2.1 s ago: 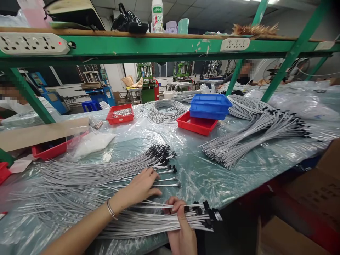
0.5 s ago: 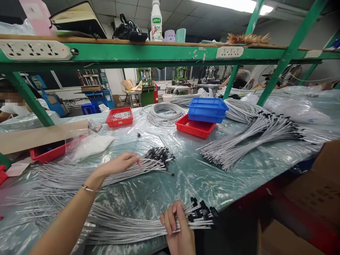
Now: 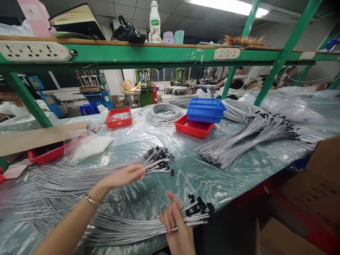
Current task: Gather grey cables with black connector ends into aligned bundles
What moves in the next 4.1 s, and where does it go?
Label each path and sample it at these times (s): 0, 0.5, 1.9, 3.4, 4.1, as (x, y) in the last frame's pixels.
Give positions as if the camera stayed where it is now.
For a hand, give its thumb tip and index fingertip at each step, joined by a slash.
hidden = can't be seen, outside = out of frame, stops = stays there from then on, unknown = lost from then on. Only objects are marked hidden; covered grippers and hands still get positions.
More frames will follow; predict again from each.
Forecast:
left hand: (147, 172)/(140, 184) (157, 173)/(156, 173) (139, 180)/(137, 180) (156, 173)/(155, 174) (155, 196)/(153, 191)
right hand: (177, 202)/(169, 193) (185, 204)/(177, 220) (185, 202)/(177, 214) (175, 203)/(170, 207) (177, 207)/(167, 205)

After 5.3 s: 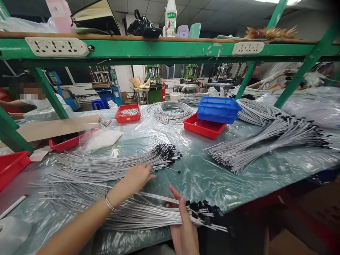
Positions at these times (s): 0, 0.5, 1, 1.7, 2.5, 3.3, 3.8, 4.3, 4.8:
single grey cable with black connector: hidden hidden hidden hidden hidden hidden (129, 167) (140, 186) hidden
left hand: (154, 180)/(150, 178) (155, 167)/(153, 167) (172, 203)/(171, 199) (166, 178)/(162, 172) (173, 192)/(172, 196) (177, 200)/(177, 199) (158, 159)/(156, 161) (167, 180)/(166, 184) (156, 161)/(155, 162)
right hand: (183, 197)/(172, 191) (180, 198)/(174, 203) (180, 198)/(176, 190) (185, 200)/(177, 204) (186, 203)/(178, 202) (186, 199)/(180, 190) (187, 199)/(180, 209) (183, 197)/(178, 188) (186, 200)/(179, 203)

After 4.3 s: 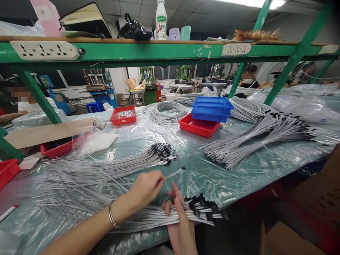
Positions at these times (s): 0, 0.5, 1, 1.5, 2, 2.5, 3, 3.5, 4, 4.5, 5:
left hand: (163, 181)/(162, 185) (152, 163)/(151, 163) (156, 170)/(157, 171) (155, 165)/(154, 165) (152, 158)/(150, 160) (159, 164)/(157, 166) (168, 177)/(169, 179) (166, 194)/(165, 198) (172, 205)/(174, 204) (154, 161)/(152, 164) (155, 169)/(151, 172)
right hand: (178, 197)/(174, 188) (182, 199)/(176, 203) (177, 201)/(173, 197) (181, 202)/(174, 209) (180, 201)/(175, 212) (179, 201)/(173, 198) (179, 199)/(174, 189) (181, 200)/(174, 194) (180, 202)/(174, 200) (178, 200)/(173, 193) (181, 200)/(175, 204)

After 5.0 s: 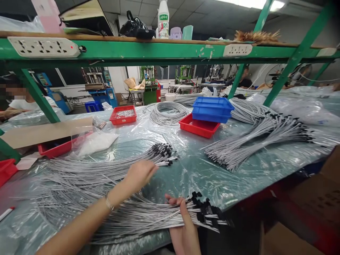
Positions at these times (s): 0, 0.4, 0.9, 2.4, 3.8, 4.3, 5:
single grey cable with black connector: hidden hidden hidden hidden (117, 165) (136, 201) hidden
left hand: (156, 169)/(152, 172) (146, 154)/(146, 156) (155, 159)/(152, 165) (149, 149)/(149, 154) (147, 155)/(147, 156) (169, 185)/(164, 191) (149, 152)/(148, 155)
right hand: (184, 201)/(178, 205) (184, 199)/(179, 209) (182, 200)/(175, 195) (179, 199)/(172, 193) (184, 198)/(180, 209) (180, 198)/(176, 188) (182, 202)/(177, 205)

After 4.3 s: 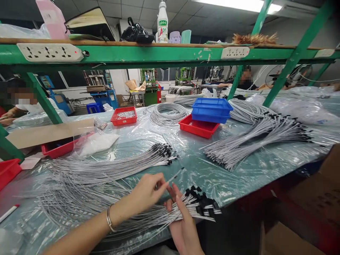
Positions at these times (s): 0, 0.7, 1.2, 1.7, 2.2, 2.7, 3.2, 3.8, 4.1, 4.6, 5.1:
single grey cable with black connector: hidden (120, 164) (134, 191) hidden hidden hidden hidden hidden hidden hidden hidden
single grey cable with black connector: hidden hidden hidden hidden (120, 165) (129, 186) hidden hidden hidden hidden hidden
left hand: (168, 183)/(163, 190) (148, 152)/(148, 155) (160, 183)/(158, 191) (152, 162)/(150, 162) (149, 153)/(148, 155) (162, 176)/(160, 182) (151, 159)/(150, 160) (155, 163)/(152, 166) (172, 201)/(168, 204) (148, 153)/(147, 155) (152, 150)/(149, 152)
right hand: (178, 196)/(174, 187) (181, 199)/(176, 203) (182, 196)/(175, 186) (182, 199)/(175, 196) (183, 199)/(177, 199) (179, 195)/(175, 186) (182, 197)/(177, 200) (181, 195)/(173, 189) (178, 193)/(174, 193) (182, 195)/(177, 201) (182, 193)/(177, 200)

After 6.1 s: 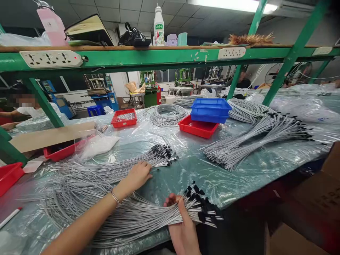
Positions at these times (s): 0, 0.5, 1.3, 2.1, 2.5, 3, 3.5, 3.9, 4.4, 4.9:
left hand: (152, 174)/(151, 174) (151, 157)/(148, 158) (157, 164)/(154, 167) (143, 151)/(140, 153) (163, 190)/(162, 191) (152, 160)/(151, 161) (153, 156)/(151, 160) (171, 207)/(168, 210) (151, 155)/(149, 156) (153, 159)/(152, 163)
right hand: (182, 199)/(176, 202) (181, 200)/(176, 200) (183, 199)/(177, 201) (177, 198)/(174, 192) (178, 197)/(175, 188) (182, 198)/(176, 203) (178, 198)/(174, 190) (179, 199)/(174, 197) (179, 199)/(176, 199) (178, 195)/(173, 189)

